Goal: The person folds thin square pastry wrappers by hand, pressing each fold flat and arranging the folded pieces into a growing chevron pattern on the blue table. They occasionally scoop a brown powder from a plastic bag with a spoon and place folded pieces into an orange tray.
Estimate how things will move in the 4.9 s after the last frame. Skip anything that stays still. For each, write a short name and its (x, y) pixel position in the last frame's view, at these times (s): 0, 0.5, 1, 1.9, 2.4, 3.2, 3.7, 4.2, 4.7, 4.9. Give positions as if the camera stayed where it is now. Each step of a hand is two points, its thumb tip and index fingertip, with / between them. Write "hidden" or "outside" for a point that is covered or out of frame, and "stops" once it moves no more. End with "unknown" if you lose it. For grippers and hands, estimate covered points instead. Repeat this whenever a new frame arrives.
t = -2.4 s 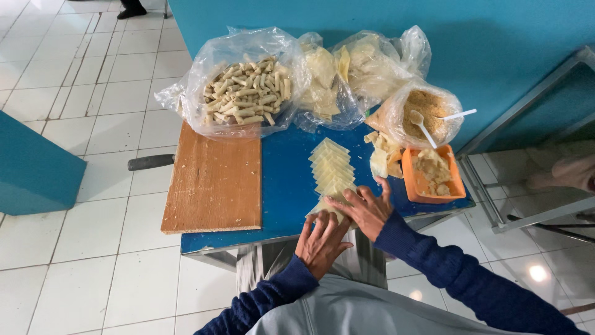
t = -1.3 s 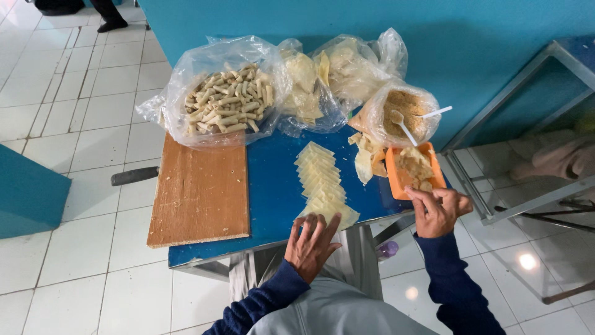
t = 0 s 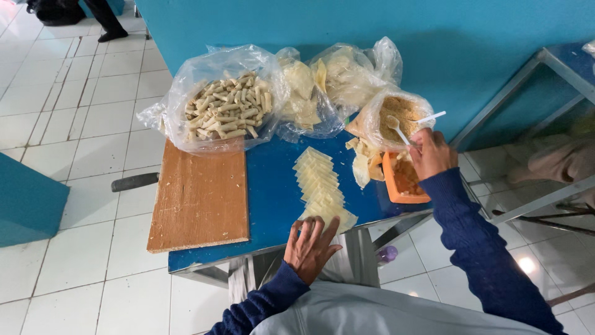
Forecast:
white plastic spoon: (399, 131) (419, 116) (412, 115) (397, 136) (397, 138) (339, 218) (337, 223) (337, 229) (399, 130) (397, 135)
left hand: (340, 247)/(335, 216) (339, 247)/(335, 217) (338, 247)/(335, 217) (335, 246)/(334, 215) (334, 248)/(335, 216) (310, 232)/(302, 221) (306, 229)/(307, 223) (316, 229)/(311, 223) (320, 239)/(317, 222) (318, 239)/(316, 224)
right hand: (409, 149)/(416, 138) (429, 121)/(429, 115) (424, 127)/(422, 117) (414, 145)/(409, 138) (414, 147)/(411, 140) (370, 226)/(360, 218) (368, 236)/(357, 226) (372, 241)/(358, 229) (415, 133)/(410, 122) (398, 165)/(387, 152)

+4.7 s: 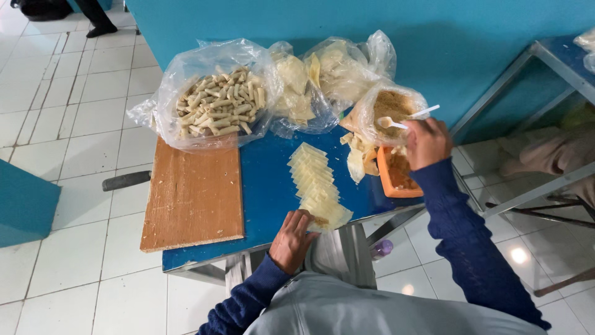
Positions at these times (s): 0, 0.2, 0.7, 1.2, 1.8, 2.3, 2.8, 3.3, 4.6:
left hand: (316, 235)/(313, 218) (315, 234)/(312, 220) (309, 231)/(311, 223) (309, 230)/(312, 223) (310, 233)/(313, 224) (312, 230)/(316, 221) (317, 222)/(316, 218) (315, 219)/(317, 214) (317, 215)/(314, 208)
right hand: (410, 128)/(404, 116) (393, 159)/(382, 147) (344, 237)/(343, 229) (342, 232)/(344, 221) (330, 234)/(333, 218) (329, 220)/(332, 218) (326, 223)/(325, 215) (324, 219)/(324, 214) (325, 213)/(324, 207)

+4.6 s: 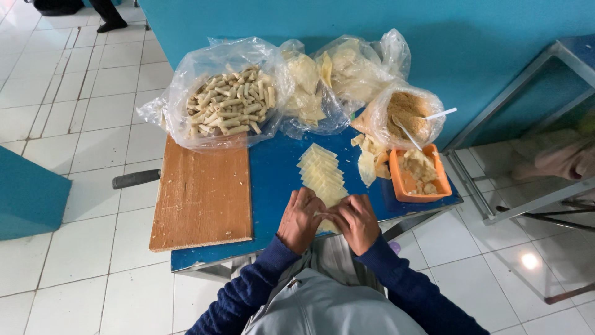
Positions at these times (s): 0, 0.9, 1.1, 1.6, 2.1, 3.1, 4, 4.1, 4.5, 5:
white plastic spoon: (405, 132) (405, 132) (405, 132) (405, 132) (405, 132) (405, 131) (407, 132) (399, 139) (349, 212) (351, 216)
thin square pastry wrapper: (325, 213) (326, 200) (326, 199) hidden hidden hidden hidden hidden hidden hidden
left hand: (325, 217)/(322, 210) (331, 242)/(334, 220) (332, 241)/(335, 219) (330, 240)/(336, 219) (331, 242)/(337, 226) (317, 226)/(311, 218) (312, 221)/(305, 210) (312, 221)/(305, 210) (324, 226)/(316, 217) (325, 224)/(321, 219)
right hand: (332, 215)/(331, 209) (339, 204)/(328, 183) (332, 200)/(323, 181) (340, 97)/(327, 79) (440, 165)/(437, 160) (410, 141)/(411, 132) (422, 139)/(418, 132) (421, 148)/(415, 140) (371, 219)/(363, 212) (379, 222)/(369, 215)

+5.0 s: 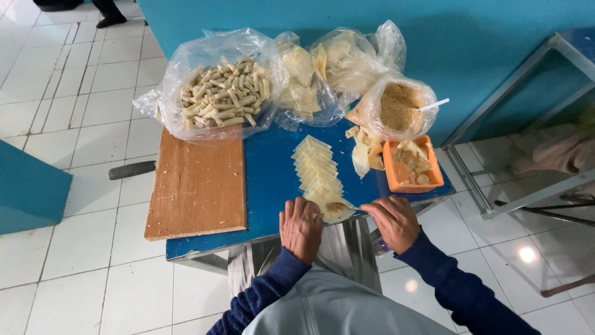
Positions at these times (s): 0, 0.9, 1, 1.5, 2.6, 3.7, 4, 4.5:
white plastic spoon: (346, 207) (359, 188) (397, 140) (402, 113) stops
left hand: (321, 216)/(317, 210) (322, 219)/(315, 212) (321, 217)/(316, 212) (322, 213)/(322, 211) (336, 227)/(331, 208) (332, 206)/(329, 204) (331, 204)/(327, 201) (326, 206)/(326, 198)
right hand: (374, 214)/(364, 207) (393, 201)/(382, 189) (418, 158)/(413, 149) (361, 200)/(358, 195) (349, 216)/(347, 211) (339, 211)/(338, 205) (340, 203)/(337, 199) (345, 209)/(336, 197)

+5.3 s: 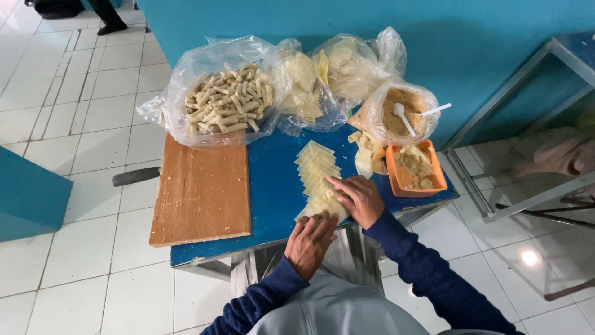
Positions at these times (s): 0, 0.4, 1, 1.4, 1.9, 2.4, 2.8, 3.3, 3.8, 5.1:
white plastic spoon: (403, 118) (403, 118) (405, 119) (404, 118) (403, 120) (402, 132) (397, 135) (333, 211) (330, 213) (411, 119)
thin square pastry wrapper: (332, 194) (285, 117) hidden hidden hidden hidden hidden hidden hidden hidden
left hand: (333, 238)/(335, 213) (335, 235)/(337, 212) (332, 237)/(337, 215) (329, 237)/(337, 215) (327, 236)/(335, 214) (326, 237)/(335, 215) (324, 235)/(333, 220) (304, 220)/(296, 217) (303, 216)/(301, 214) (313, 227)/(311, 209)
right hand: (338, 199)/(328, 176) (308, 109)/(303, 90) (416, 128)/(420, 122) (415, 129)/(412, 117) (416, 121)/(415, 118) (418, 139)/(417, 133) (419, 147)/(416, 141) (361, 214)/(352, 209) (364, 219)/(351, 211) (337, 216)/(341, 210)

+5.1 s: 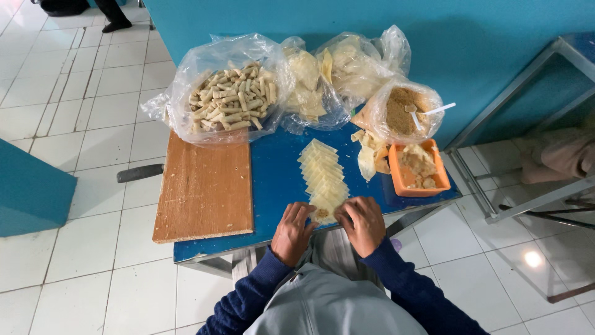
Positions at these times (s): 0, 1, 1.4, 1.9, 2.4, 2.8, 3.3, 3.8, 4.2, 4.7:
thin square pastry wrapper: (324, 213) (321, 215) (321, 213) (319, 212) (319, 210) (319, 206) (320, 201) (317, 191) (298, 159) hidden
left hand: (315, 225)/(313, 208) (320, 228)/(315, 206) (317, 220)/(315, 210) (315, 210)/(315, 208) (314, 209)/(314, 206) (315, 209)/(314, 203) (316, 207)/(314, 198) (330, 235)/(326, 211) (331, 234)/(329, 210) (330, 234)/(333, 212)
right hand: (340, 215)/(344, 209) (334, 216)/(330, 210) (327, 203)/(329, 199) (327, 212)/(324, 206) (323, 212)/(324, 207) (322, 206)/(322, 201) (332, 212)/(321, 196) (331, 188)/(311, 169) (292, 151)/(282, 134) (395, 92)/(389, 100)

